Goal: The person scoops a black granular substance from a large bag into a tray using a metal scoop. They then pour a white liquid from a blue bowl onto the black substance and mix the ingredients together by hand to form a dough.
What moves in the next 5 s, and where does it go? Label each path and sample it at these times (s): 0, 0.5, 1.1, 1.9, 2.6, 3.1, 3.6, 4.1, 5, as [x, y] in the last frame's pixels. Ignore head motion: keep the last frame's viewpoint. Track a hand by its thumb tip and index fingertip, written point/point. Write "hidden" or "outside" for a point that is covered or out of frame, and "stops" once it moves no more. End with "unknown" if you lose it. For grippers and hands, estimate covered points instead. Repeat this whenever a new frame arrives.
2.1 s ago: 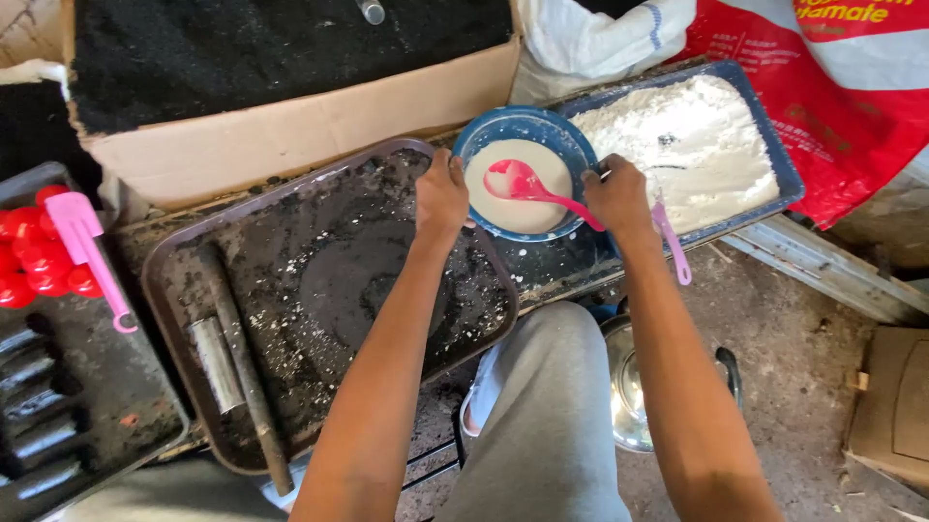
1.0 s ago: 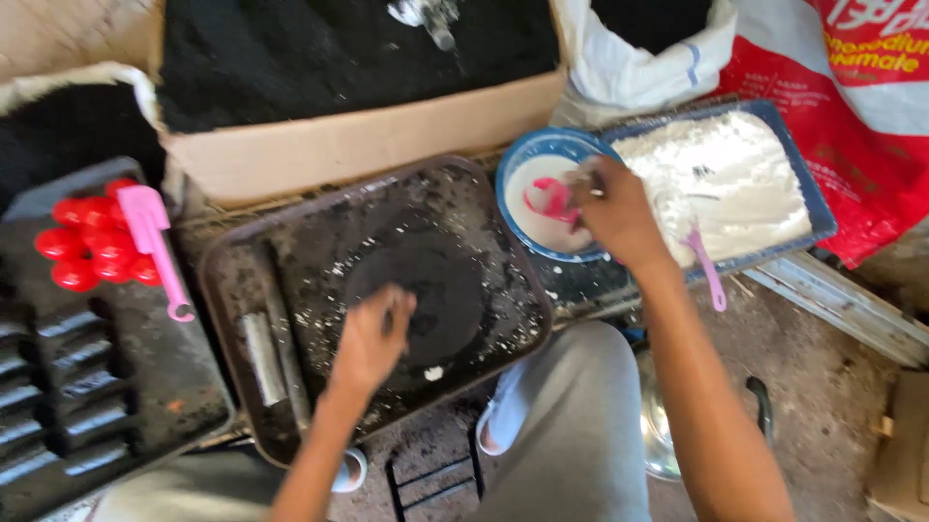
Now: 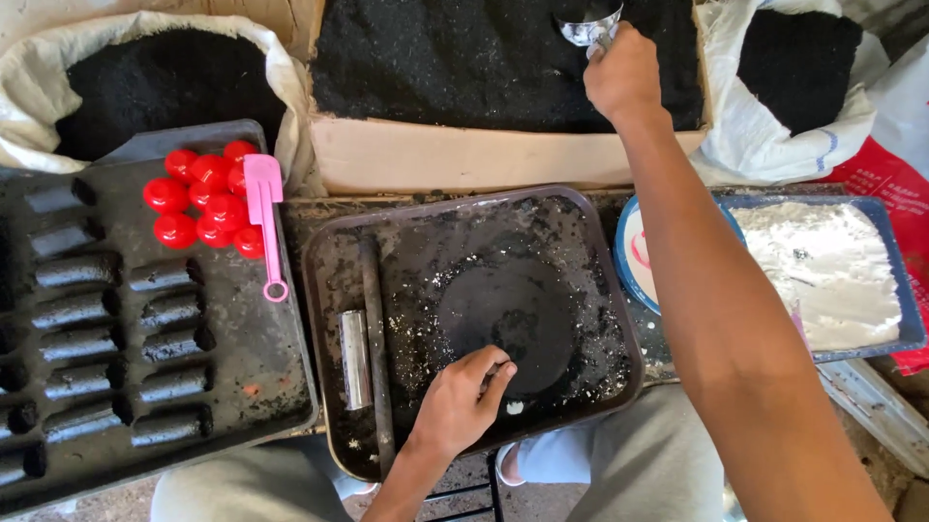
shiny metal scoop: [592, 29] [597, 20] [590, 177] [582, 316] [583, 317] [580, 288] [665, 66] [564, 40] [599, 27]
left hand: [510, 368]/[503, 372] [513, 368]/[503, 372] [500, 363]/[498, 365] [465, 343]/[461, 362] [461, 341]/[458, 361] [465, 341]/[460, 356] [475, 338]/[466, 338] [491, 344]/[483, 347] [488, 348]/[479, 348]
right hand: [597, 51]/[606, 44] [611, 56]/[614, 58] [612, 235]/[616, 225] [613, 375]/[614, 349] [628, 376]/[628, 355] [632, 356]/[633, 336] [705, 100]/[720, 122] [578, 52]/[585, 73] [620, 56]/[611, 59]

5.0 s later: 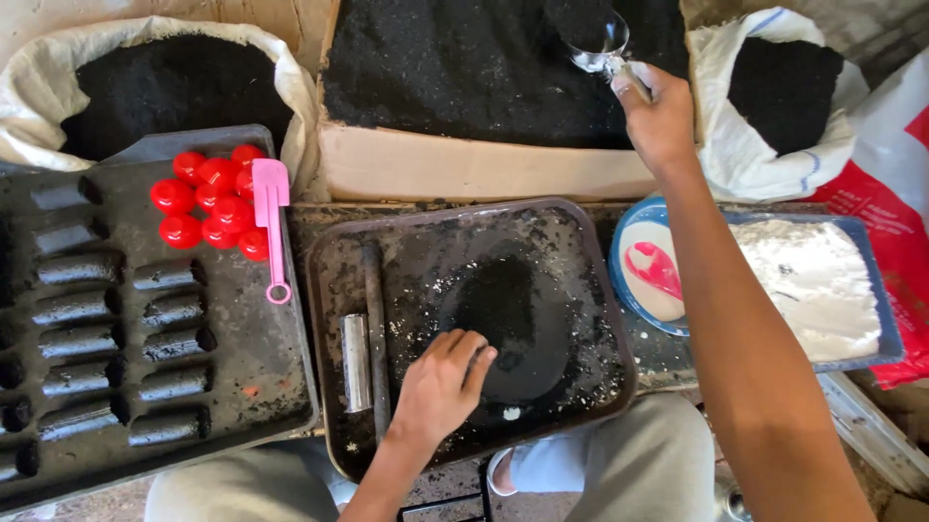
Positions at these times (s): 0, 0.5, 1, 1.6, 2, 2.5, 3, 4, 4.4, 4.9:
shiny metal scoop: [599, 49] [617, 196] [555, 340] [601, 336] [534, 332] [569, 322] [743, 60] [612, 38] [605, 48] [618, 150]
left hand: [490, 353]/[481, 353] [477, 347]/[471, 350] [438, 334]/[440, 344] [442, 333]/[442, 346] [440, 333]/[439, 343] [432, 329]/[434, 343] [444, 330]/[443, 339] [462, 335]/[462, 341] [458, 335]/[456, 340] [443, 334]/[443, 343]
right hand: [620, 77]/[612, 79] [648, 245]/[647, 223] [594, 376]/[581, 353] [645, 381]/[638, 358] [588, 376]/[582, 356] [630, 367]/[626, 347] [798, 85]/[824, 60] [627, 50]/[646, 38] [620, 68]/[616, 77] [650, 189]/[648, 169]

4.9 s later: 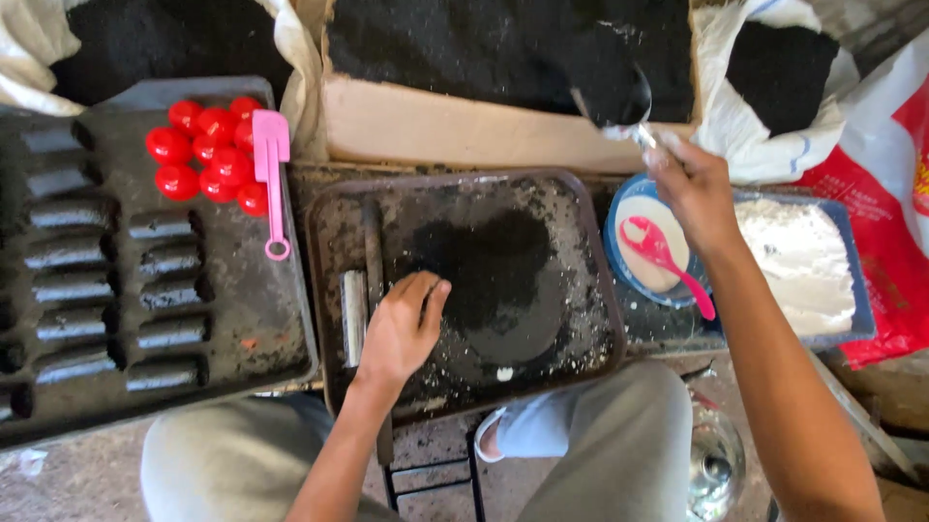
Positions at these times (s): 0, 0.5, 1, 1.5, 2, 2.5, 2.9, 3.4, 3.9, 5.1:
shiny metal scoop: [621, 113] [574, 289] [599, 275] [552, 287] [564, 278] [587, 279] [638, 107] [568, 24] [608, 26] [577, 287]
left hand: [445, 286]/[443, 296] [434, 288]/[435, 301] [435, 288]/[433, 301] [439, 293]/[434, 301] [461, 314]/[458, 292] [490, 326]/[478, 279] [491, 321]/[477, 271] [491, 313]/[475, 265] [492, 316]/[477, 265] [476, 317]/[455, 271]
right hand: [650, 152]/[649, 133] [608, 321]/[603, 300] [640, 312]/[638, 292] [604, 322]/[597, 304] [612, 319]/[605, 301] [642, 319]/[633, 314] [680, 151]/[687, 134] [577, 36]/[577, 45] [625, 58]/[615, 56] [618, 321]/[616, 302]

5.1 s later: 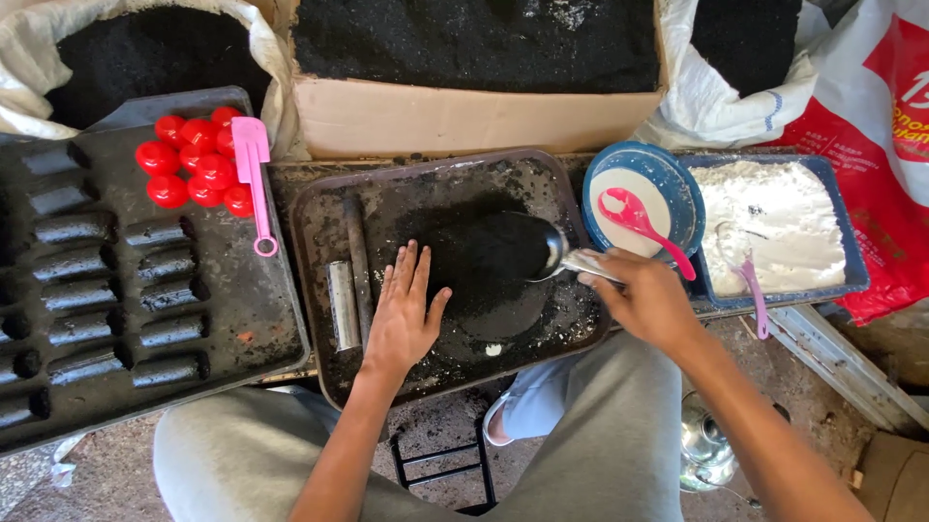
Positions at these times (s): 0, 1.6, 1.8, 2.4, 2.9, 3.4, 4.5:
shiny metal scoop: [543, 252] hidden [504, 168] [486, 249] [474, 232] [494, 252] [482, 230]
left hand: [452, 291]/[429, 250] [439, 279]/[431, 236] [437, 277]/[430, 239] [447, 284]/[444, 247] [445, 267]/[444, 234] [442, 264]/[446, 251] [429, 251]/[425, 233]

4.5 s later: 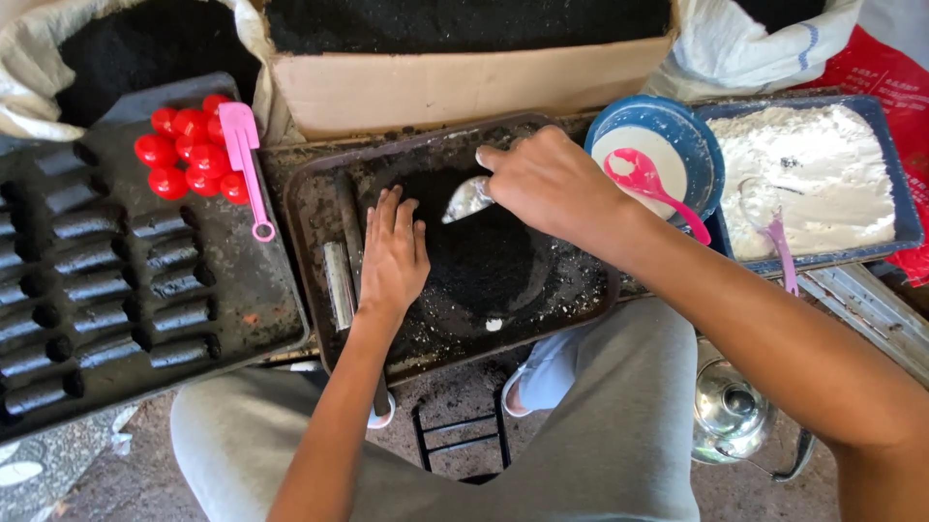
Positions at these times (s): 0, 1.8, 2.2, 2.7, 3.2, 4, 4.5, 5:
round blue bowl: [655, 162] [655, 162] [655, 162] [655, 162] [654, 161] [502, 174] [447, 175] [450, 209]
dark pink plastic spoon: [653, 187] [653, 187] [653, 187] [653, 187] [653, 187] [510, 203] [463, 208] [500, 225]
shiny metal scoop: [469, 200] hidden hidden [566, 5] stops
left hand: [420, 224]/[415, 206] [446, 233]/[427, 196] [461, 279]/[447, 238] [492, 303]/[499, 270] [478, 299]/[486, 279] [439, 149]/[432, 143] [384, 165]/[362, 155] [377, 235]/[352, 201]

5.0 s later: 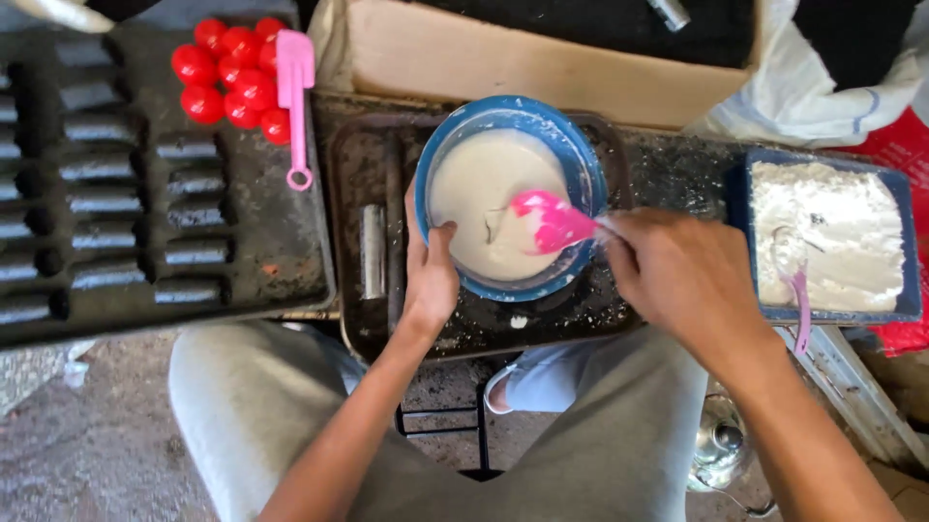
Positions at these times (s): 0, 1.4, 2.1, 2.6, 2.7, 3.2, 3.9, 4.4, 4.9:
round blue bowl: [511, 199] [493, 165] [489, 167] [482, 160] [485, 164] [487, 177] [488, 160] [487, 142] [493, 144]
dark pink plastic spoon: [563, 225] [516, 159] [485, 203] [539, 182] [549, 156] [522, 146] [474, 187] [507, 200] [536, 105]
left hand: [449, 210]/[420, 169] [435, 188]/[415, 121] [419, 158]/[403, 136] [412, 157]/[392, 136] [414, 161]/[397, 139] [434, 193]/[404, 134] [406, 156]/[403, 121] [414, 161]/[387, 120] [417, 190]/[397, 133]
right hand: [606, 239]/[611, 243] [547, 185]/[547, 187] [530, 217]/[543, 238] [586, 203]/[594, 194] [591, 189]/[601, 170] [538, 172]/[539, 155] [508, 203]/[497, 201] [562, 201]/[549, 209] [574, 137]/[561, 105]

